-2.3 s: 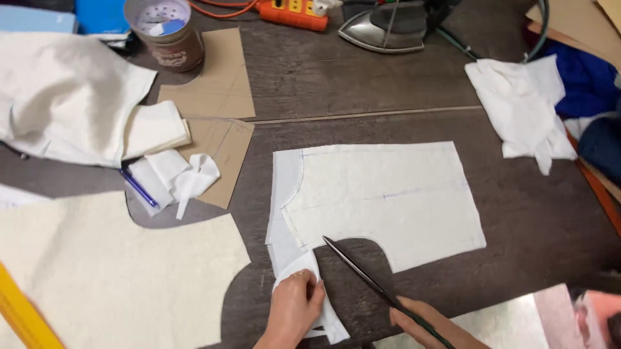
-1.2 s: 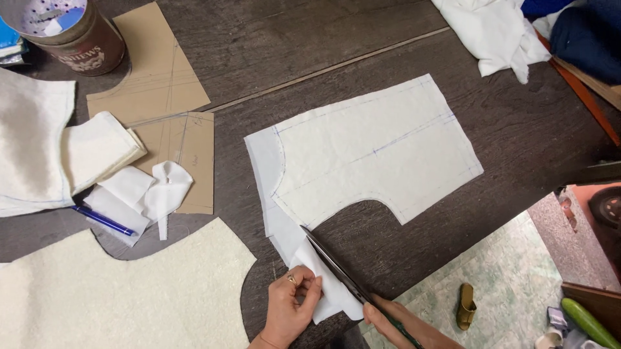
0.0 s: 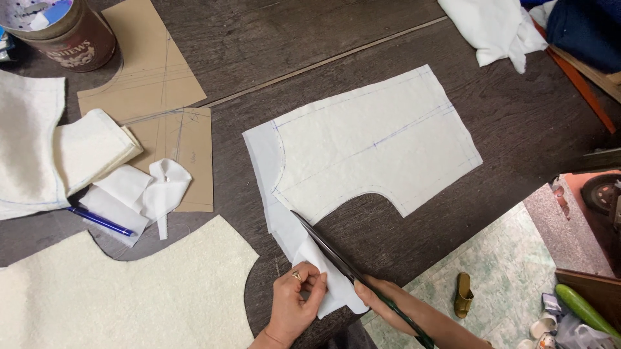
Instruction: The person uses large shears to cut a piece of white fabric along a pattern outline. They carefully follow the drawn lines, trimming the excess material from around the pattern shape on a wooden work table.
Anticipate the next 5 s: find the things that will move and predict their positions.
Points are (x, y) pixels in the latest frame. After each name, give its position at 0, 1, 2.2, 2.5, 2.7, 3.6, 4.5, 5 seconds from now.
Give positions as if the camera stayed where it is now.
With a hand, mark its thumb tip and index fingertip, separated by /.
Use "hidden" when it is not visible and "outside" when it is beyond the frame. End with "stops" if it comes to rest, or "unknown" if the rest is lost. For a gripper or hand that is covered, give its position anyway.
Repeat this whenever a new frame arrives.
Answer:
large green-handled shears: (357, 276) (345, 266) (336, 256) (329, 244) (326, 242) (369, 265) (445, 263) (469, 259)
white fabric offcut: (312, 264) (310, 261) (309, 260) (310, 259) (310, 258) (193, 219) (106, 145) (106, 145)
left hand: (324, 275)/(321, 284) (325, 275)/(322, 284) (326, 276)/(324, 283) (327, 277)/(323, 284) (327, 277)/(323, 284) (159, 224)/(147, 215) (259, 202)/(255, 173) (347, 193)/(364, 176)
right hand: (357, 285)/(347, 272) (337, 267)/(330, 270) (331, 256)/(336, 279) (321, 243)/(340, 265) (316, 243)/(337, 265) (370, 270)/(368, 293) (434, 264)/(440, 287) (481, 276)/(460, 265)

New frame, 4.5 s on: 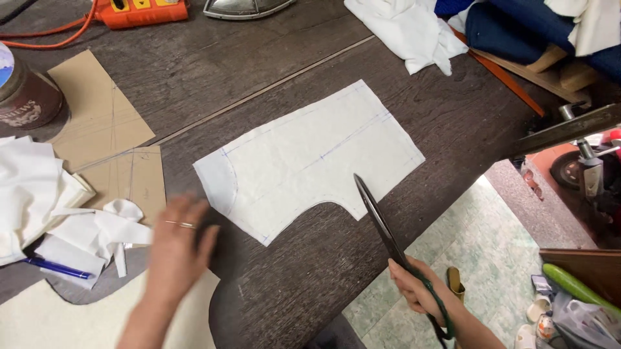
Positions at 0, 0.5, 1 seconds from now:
large green-handled shears: (399, 258) (419, 250) (429, 222)
left hand: (213, 227)/(204, 200) (300, 206)/(313, 188) (305, 208)/(314, 192)
right hand: (388, 261)/(398, 282) (430, 265)/(414, 257) (436, 226)/(425, 219)

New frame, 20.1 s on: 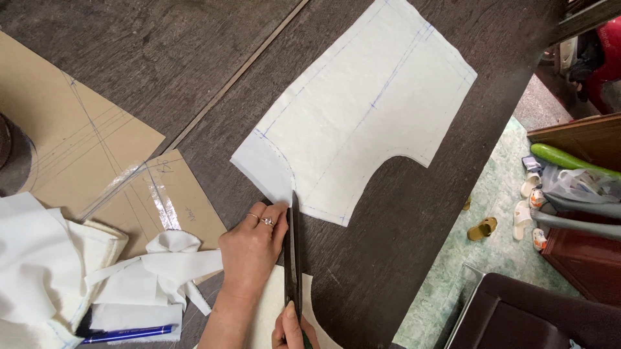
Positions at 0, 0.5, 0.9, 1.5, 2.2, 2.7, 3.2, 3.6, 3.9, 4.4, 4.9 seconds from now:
large green-handled shears: (294, 292) (295, 291) (297, 285) (300, 283) (306, 277) (310, 273) (313, 273) (318, 264) (317, 265) (323, 257) (325, 254)
right hand: (289, 304)/(278, 329) (290, 298)/(283, 329) (266, 318)/(262, 294) (289, 314)/(288, 309) (301, 275)/(297, 314) (308, 273)/(302, 308) (310, 274)/(308, 306) (316, 264)/(314, 296) (315, 264)/(313, 296) (322, 256)/(318, 289) (321, 255)/(325, 287)

